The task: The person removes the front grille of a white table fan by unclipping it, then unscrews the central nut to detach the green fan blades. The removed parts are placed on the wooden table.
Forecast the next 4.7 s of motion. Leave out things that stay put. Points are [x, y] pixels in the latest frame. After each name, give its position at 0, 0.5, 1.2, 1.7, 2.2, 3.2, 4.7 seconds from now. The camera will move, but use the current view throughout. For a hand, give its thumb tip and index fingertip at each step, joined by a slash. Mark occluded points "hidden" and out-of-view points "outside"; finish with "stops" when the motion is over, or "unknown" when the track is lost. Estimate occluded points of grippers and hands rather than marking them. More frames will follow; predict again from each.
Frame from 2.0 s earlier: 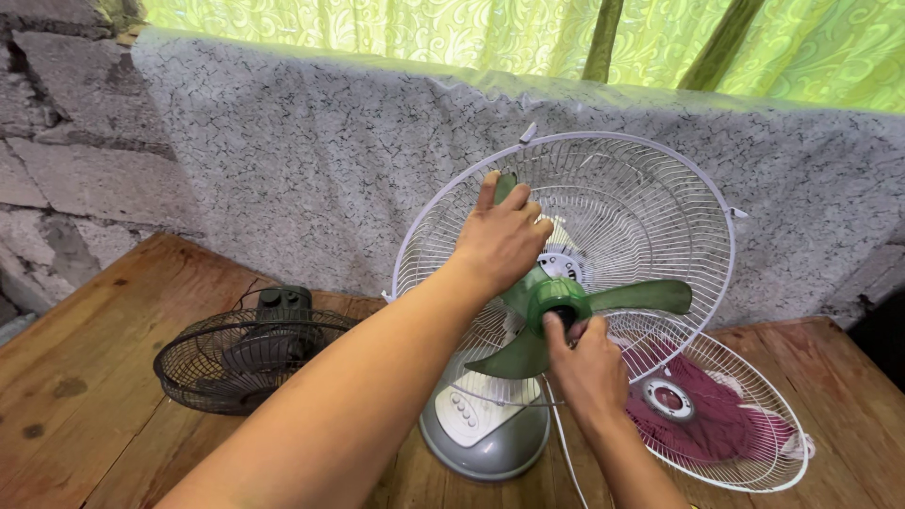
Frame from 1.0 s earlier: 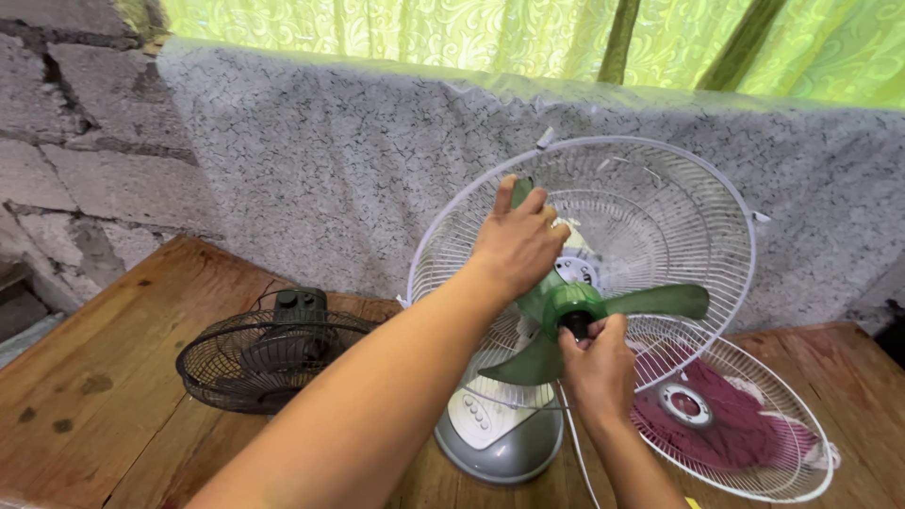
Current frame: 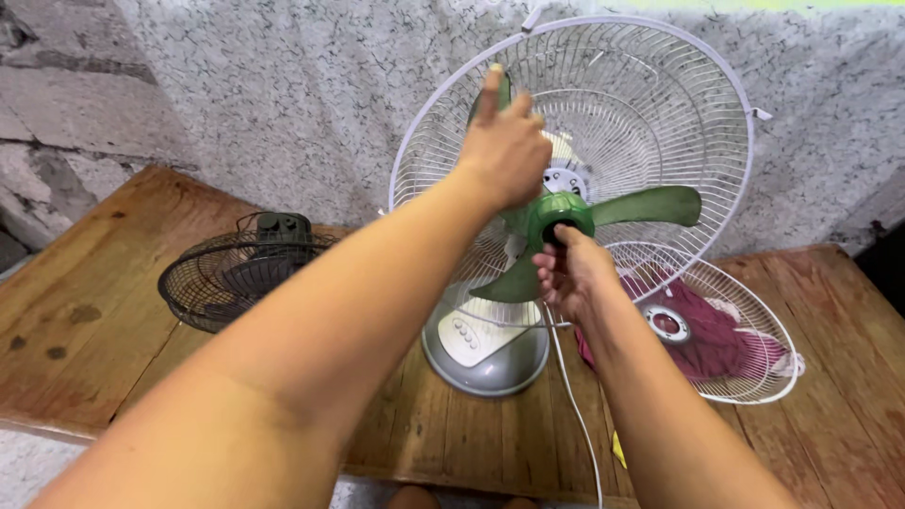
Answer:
green fan blade: [556, 216] [561, 207] [574, 208] [573, 211] [574, 209] [573, 216] [573, 205]
left hand: [527, 159]/[524, 159] [529, 201]/[526, 205] [570, 210]/[548, 186] [570, 214]/[546, 198] [572, 213]/[548, 194] [572, 217]/[553, 194] [562, 211]/[554, 193]
right hand: [560, 227]/[549, 248] [566, 220]/[539, 239] [577, 220]/[552, 244] [569, 224]/[563, 258] [573, 226]/[559, 260] [570, 233]/[574, 260] [542, 235]/[573, 275]

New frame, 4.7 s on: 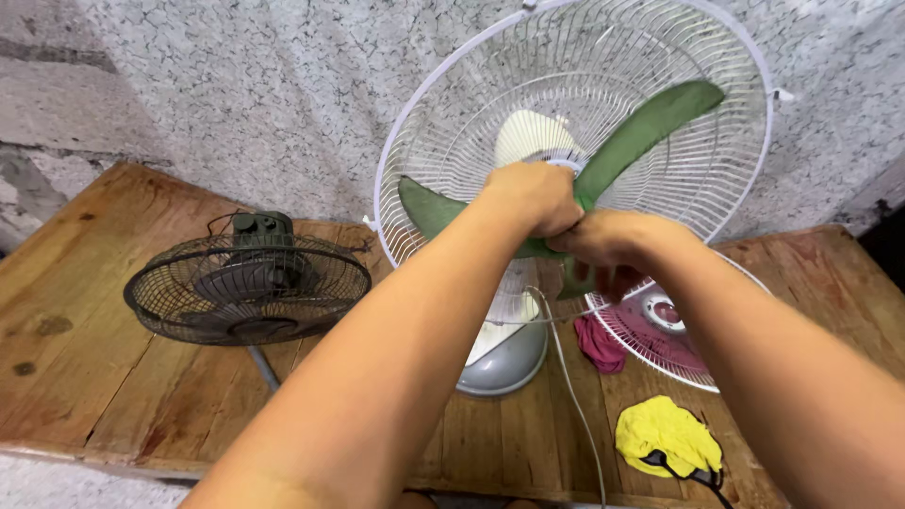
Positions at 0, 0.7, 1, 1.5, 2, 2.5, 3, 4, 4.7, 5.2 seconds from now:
right hand: [546, 237]/[579, 280] [547, 242]/[588, 243] [571, 227]/[564, 265] [574, 227]/[554, 251] [560, 223]/[578, 243] [551, 233]/[594, 236] [559, 238]/[584, 252] [564, 242]/[592, 255] [564, 246]/[594, 258] [577, 240]/[588, 258]

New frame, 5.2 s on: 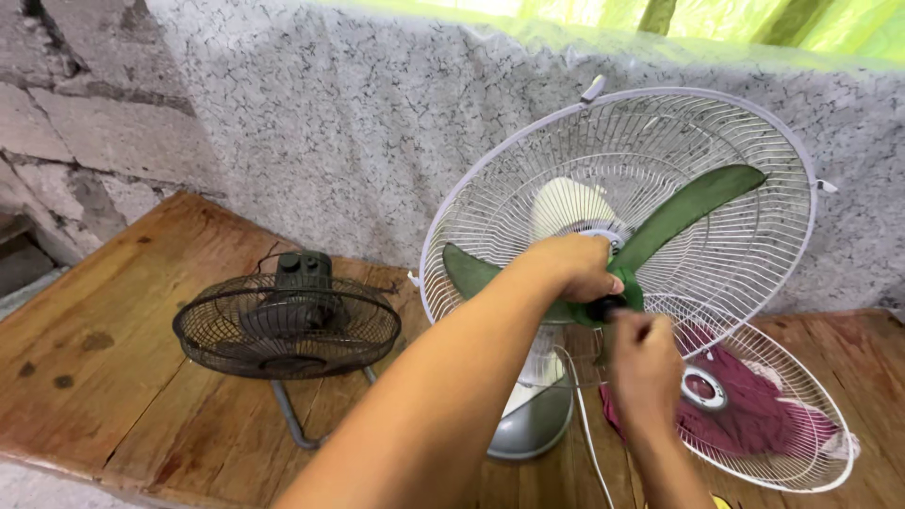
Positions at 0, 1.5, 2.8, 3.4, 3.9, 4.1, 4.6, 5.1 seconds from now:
green fan blade: [621, 280] [626, 285] [630, 278] [629, 282] [628, 283] [626, 279] [625, 278] [608, 294]
black blade nut: [609, 307] [611, 311] [616, 307] [614, 310] [613, 310] [611, 309] [614, 312] [637, 350]
right hand: [620, 308]/[630, 326] [608, 297]/[589, 322] [624, 303]/[603, 331] [613, 306]/[594, 334] [622, 311]/[604, 336] [618, 314]/[604, 334] [617, 320]/[627, 341] [663, 357]/[631, 377]

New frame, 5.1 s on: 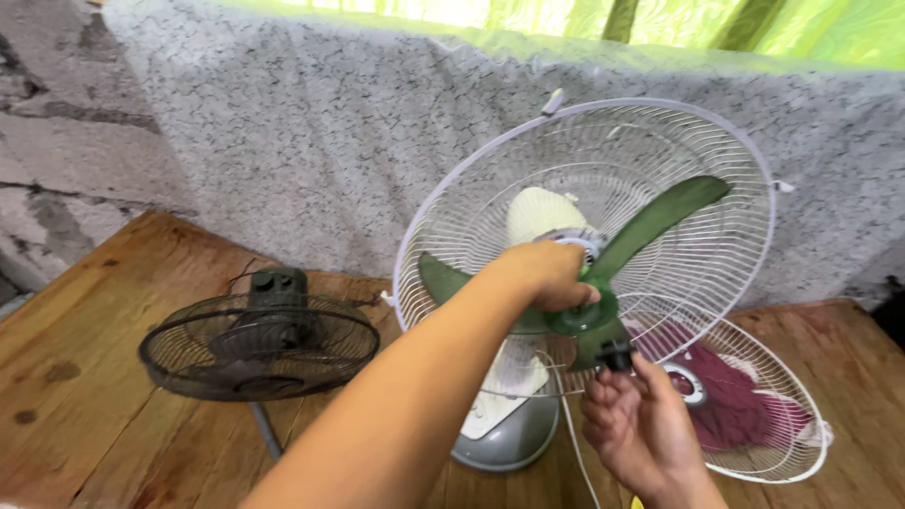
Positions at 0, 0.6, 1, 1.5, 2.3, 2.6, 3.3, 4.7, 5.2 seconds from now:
green fan blade: [584, 301] [588, 298] [585, 301] [585, 296] [569, 287] [576, 288] [575, 285] [578, 307] [601, 317]
black blade nut: [615, 355] [713, 402] hidden hidden hidden hidden hidden [692, 351] [692, 351]
white table fan: [566, 246] [566, 246] [566, 246] [566, 246] [566, 246] [566, 246] [566, 246] [566, 267] [568, 267]
left hand: [594, 301]/[571, 268] [599, 303]/[565, 267] [591, 306]/[565, 264] [568, 312]/[561, 253] [550, 302]/[545, 271] [556, 274]/[567, 243] [585, 235]/[592, 216] [582, 137]/[651, 79] [591, 137]/[652, 73]
right hand: [640, 361]/[610, 382] [726, 401]/[709, 415] [747, 355]/[734, 363] [681, 250]/[701, 234] [560, 300]/[585, 263] [546, 310]/[609, 264] [549, 305]/[609, 258] [559, 332]/[612, 282] [576, 343]/[636, 288]

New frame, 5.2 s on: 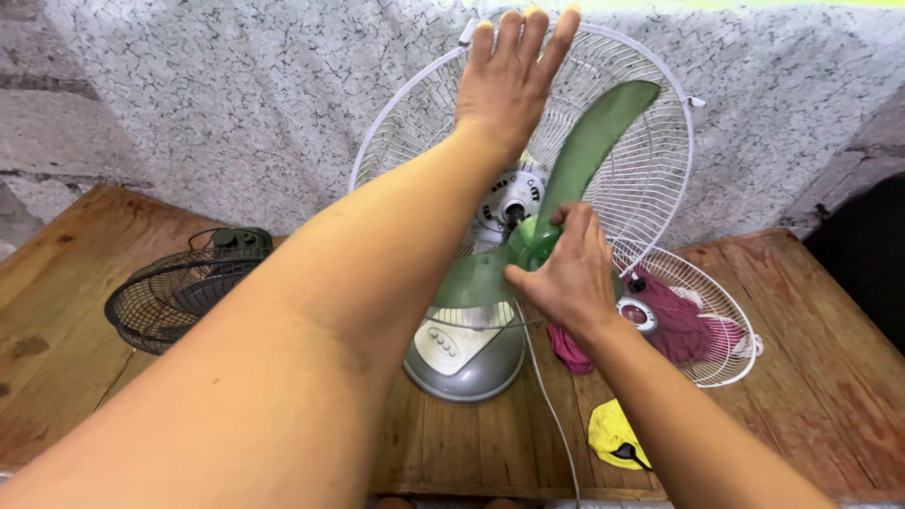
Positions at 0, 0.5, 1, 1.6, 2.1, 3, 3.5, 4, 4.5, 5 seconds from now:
green fan blade: [534, 243] [568, 245] [666, 253] [730, 265] [718, 287] [637, 321] stops
left hand: [522, 73]/[571, 3] [518, 143]/[537, 107] [638, 182]/[643, 151] [690, 273]/[696, 259] [685, 300]/[689, 279] [635, 341]/[618, 322] [658, 312]/[658, 287] [627, 209]/[635, 190] [503, 119]/[534, 36] [489, 76]/[498, 27]
right hand: [513, 269]/[563, 213] [540, 267]/[602, 217] [642, 269]/[717, 223] [725, 275]/[783, 239] [733, 276]/[776, 274] [635, 334]/[637, 330] [663, 305]/[677, 306] [640, 230]/[645, 242] [516, 210]/[515, 244] [487, 205]/[482, 237]

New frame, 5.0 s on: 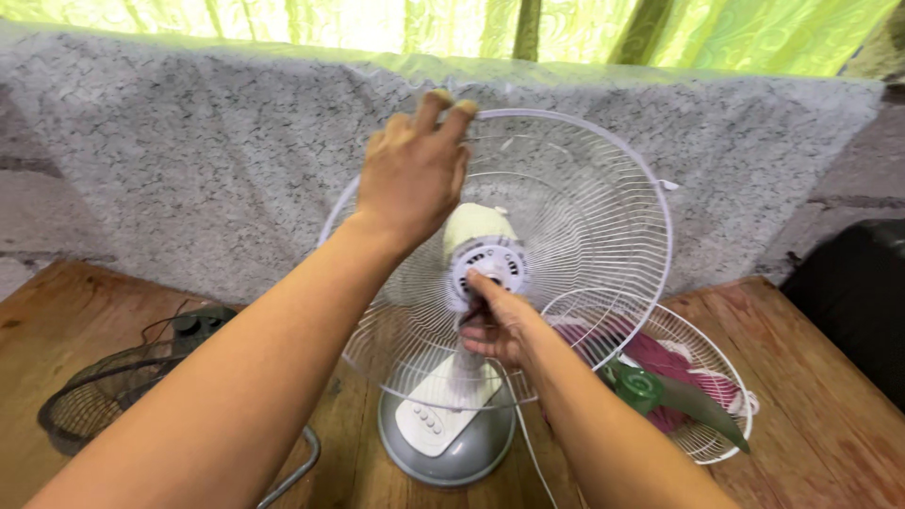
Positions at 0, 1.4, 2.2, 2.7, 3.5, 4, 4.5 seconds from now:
left hand: [463, 156]/[469, 110] [446, 157]/[490, 109] [448, 153]/[491, 105] [455, 158]/[497, 106] [454, 155]/[488, 124] [442, 154]/[466, 122] [433, 174]/[494, 101]
right hand: [470, 274]/[467, 305] [478, 277]/[496, 304] [507, 277]/[486, 303] [505, 293]/[496, 309] [507, 302]/[495, 317] [492, 284]/[479, 295] [495, 314]/[464, 316]

